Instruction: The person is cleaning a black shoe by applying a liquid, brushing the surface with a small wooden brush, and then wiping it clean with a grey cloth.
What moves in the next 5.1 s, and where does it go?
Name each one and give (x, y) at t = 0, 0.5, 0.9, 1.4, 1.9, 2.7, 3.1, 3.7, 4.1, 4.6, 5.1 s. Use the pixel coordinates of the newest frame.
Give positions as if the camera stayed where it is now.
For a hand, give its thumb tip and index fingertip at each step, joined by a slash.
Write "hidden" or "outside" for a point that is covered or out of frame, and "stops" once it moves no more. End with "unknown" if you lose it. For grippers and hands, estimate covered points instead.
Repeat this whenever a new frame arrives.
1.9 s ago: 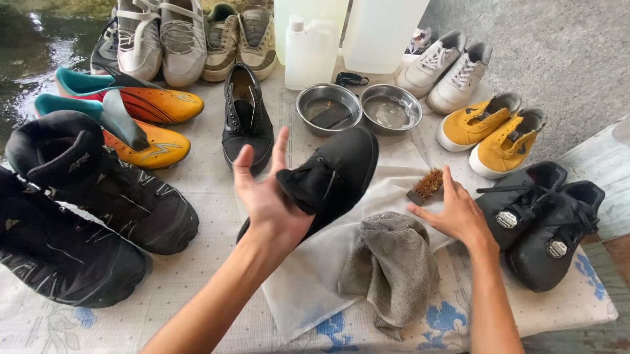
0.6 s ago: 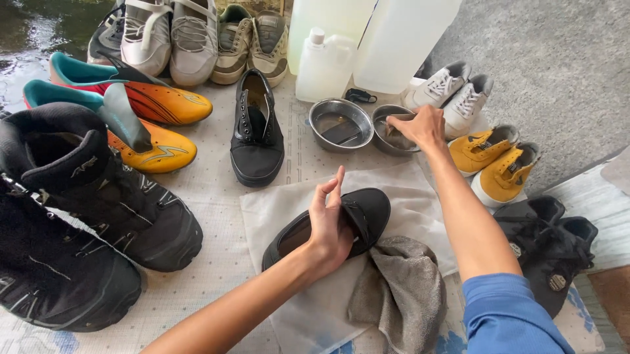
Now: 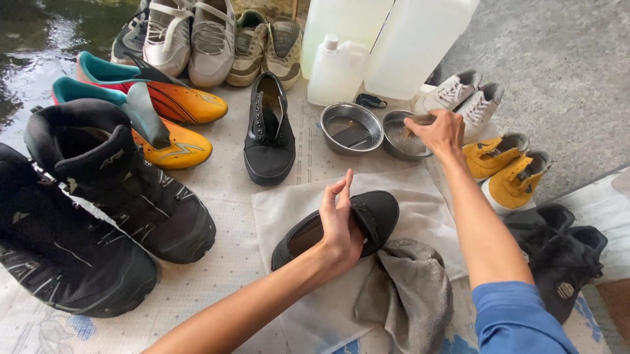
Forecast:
black canvas sneaker: (349, 226) (375, 221) (396, 204) (378, 201) (396, 219) (371, 242) (386, 224) (390, 228) (388, 225) (379, 224) (370, 223)
small wooden brush: (417, 125) (439, 105) (427, 124) (428, 131) (434, 135) (453, 119) (465, 125) (440, 192) (427, 187) (423, 194) (406, 208)
left hand: (341, 185)/(347, 172) (326, 195)/(359, 157) (332, 177)/(372, 138) (341, 207)/(349, 159) (386, 236)/(401, 181) (381, 160)/(385, 165) (428, 225)/(402, 172) (393, 215)/(384, 168) (395, 227)/(370, 198) (379, 207)/(360, 212) (362, 212)/(364, 194)
right hand: (404, 120)/(426, 115) (436, 96)/(441, 98) (425, 117)/(432, 111) (427, 123)/(437, 120) (435, 129)/(438, 129) (488, 111)/(458, 104) (506, 113)/(463, 108) (483, 196)/(440, 175) (465, 186)/(431, 178) (456, 189)/(423, 179) (403, 232)/(418, 189)

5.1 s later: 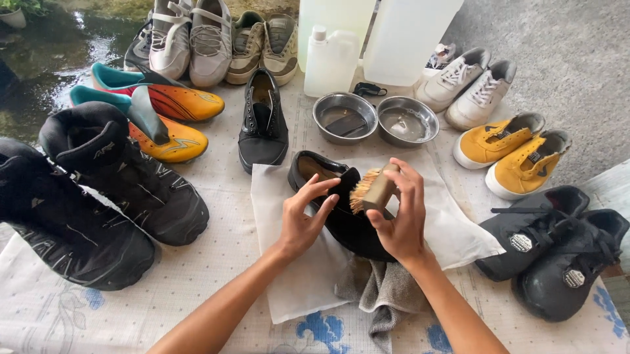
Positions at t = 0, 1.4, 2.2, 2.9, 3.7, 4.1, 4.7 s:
small wooden brush: (375, 190) (351, 184) (438, 85) (386, 134) (358, 179) (341, 187) (363, 172)
left hand: (337, 197)/(337, 178) (329, 195)/(335, 172) (327, 196)/(332, 175) (332, 190)/(339, 178) (328, 186)/(334, 177) stops
right hand: (368, 213)/(390, 171) (340, 209)/(365, 171) (434, 94)/(465, 67) (382, 148)/(400, 116) (353, 193)/(368, 163) (328, 212)/(336, 173) (360, 180)/(371, 149)

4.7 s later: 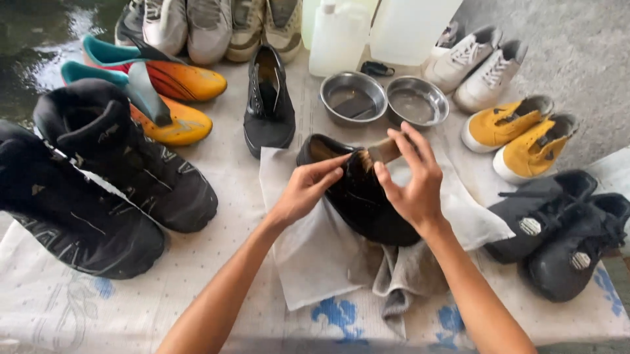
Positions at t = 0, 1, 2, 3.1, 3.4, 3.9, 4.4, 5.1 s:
small wooden brush: (381, 154) (383, 189) (396, 175) (400, 182) (398, 188) (385, 173) (373, 152) (350, 163)
left hand: (343, 168)/(352, 152) (337, 167)/(343, 158) (339, 172)/(345, 165) (342, 167)/(349, 156) (336, 165)/(344, 154) (336, 166)/(344, 153) (336, 167)/(341, 147) (328, 175)/(340, 133)
right hand: (378, 163)/(390, 131) (379, 217)/(378, 183) (388, 195)/(396, 164) (395, 207)/(402, 172) (389, 207)/(400, 175) (374, 192)/(387, 160) (359, 172)/(374, 138) (337, 190)/(341, 150)

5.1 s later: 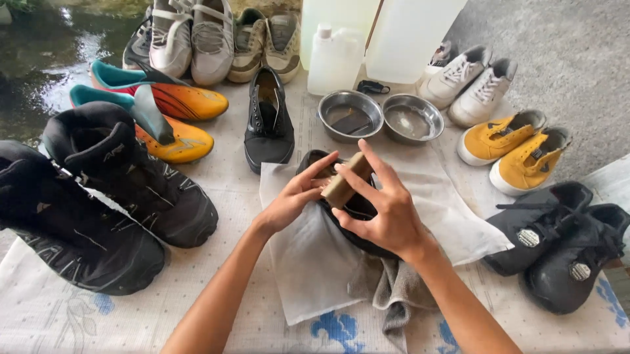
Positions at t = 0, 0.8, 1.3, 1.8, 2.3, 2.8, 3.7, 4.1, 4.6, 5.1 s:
small wooden brush: (345, 180) (355, 199) (362, 196) (374, 198) (379, 181) (369, 176) (361, 170) (365, 172) (377, 185) (385, 191)
left hand: (324, 191)/(336, 151) (287, 205)/(339, 156) (278, 201)/(338, 152) (337, 192)/(349, 162) (348, 185)/(352, 169) (344, 183)/(354, 169) (307, 165)/(349, 162) (298, 161)/(346, 157) (344, 187)/(352, 169) (348, 191)/(354, 155)
right hand: (333, 207)/(336, 167) (341, 223)/(347, 195) (348, 223)/(356, 192) (361, 224)/(373, 192) (365, 204)/(380, 169) (370, 183)/(375, 150) (345, 196)/(351, 156) (350, 198)/(362, 159) (368, 206)/(385, 173) (374, 215)/(389, 180)

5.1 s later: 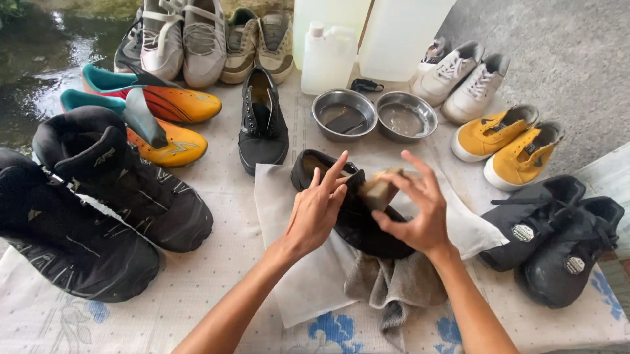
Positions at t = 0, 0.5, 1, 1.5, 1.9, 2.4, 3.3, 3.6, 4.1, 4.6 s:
small wooden brush: (380, 188) (385, 186) (391, 190) (397, 186) (400, 193) (392, 190) (389, 202) (382, 204) (395, 180) (388, 186)
left hand: (342, 189)/(348, 153) (368, 183)/(343, 152) (357, 186)/(345, 149) (362, 196)/(359, 171) (374, 187)/(377, 182) (368, 172)/(373, 172) (359, 166)/(370, 174) stops
right hand: (369, 212)/(384, 178) (373, 210)/(385, 176) (385, 205)/(397, 174) (382, 200)/(401, 173) (391, 223)/(398, 186) (386, 224)/(393, 182) (386, 236)/(382, 196) (384, 236)/(373, 199) (388, 206)/(392, 172) (392, 218)/(380, 185)

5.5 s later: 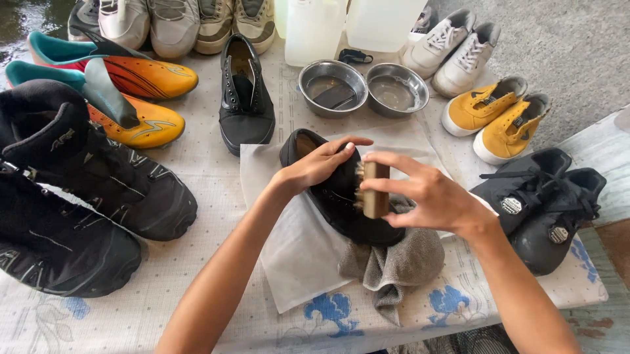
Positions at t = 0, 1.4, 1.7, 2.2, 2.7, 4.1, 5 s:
small wooden brush: (373, 189) (380, 174) (380, 181) (378, 194) (373, 197) (346, 199) (399, 150)
left hand: (353, 140)/(374, 140) (352, 142)/(369, 137) (351, 143)/(370, 139) (357, 142)/(371, 132) (361, 145)/(374, 135) (340, 151)/(361, 121) (342, 148)/(365, 116)
right hand: (387, 214)/(364, 187) (377, 200)/(373, 170) (385, 205)/(368, 179) (393, 215)/(367, 196) (383, 213)/(362, 198) (331, 222)/(345, 185) (364, 170)/(391, 136)

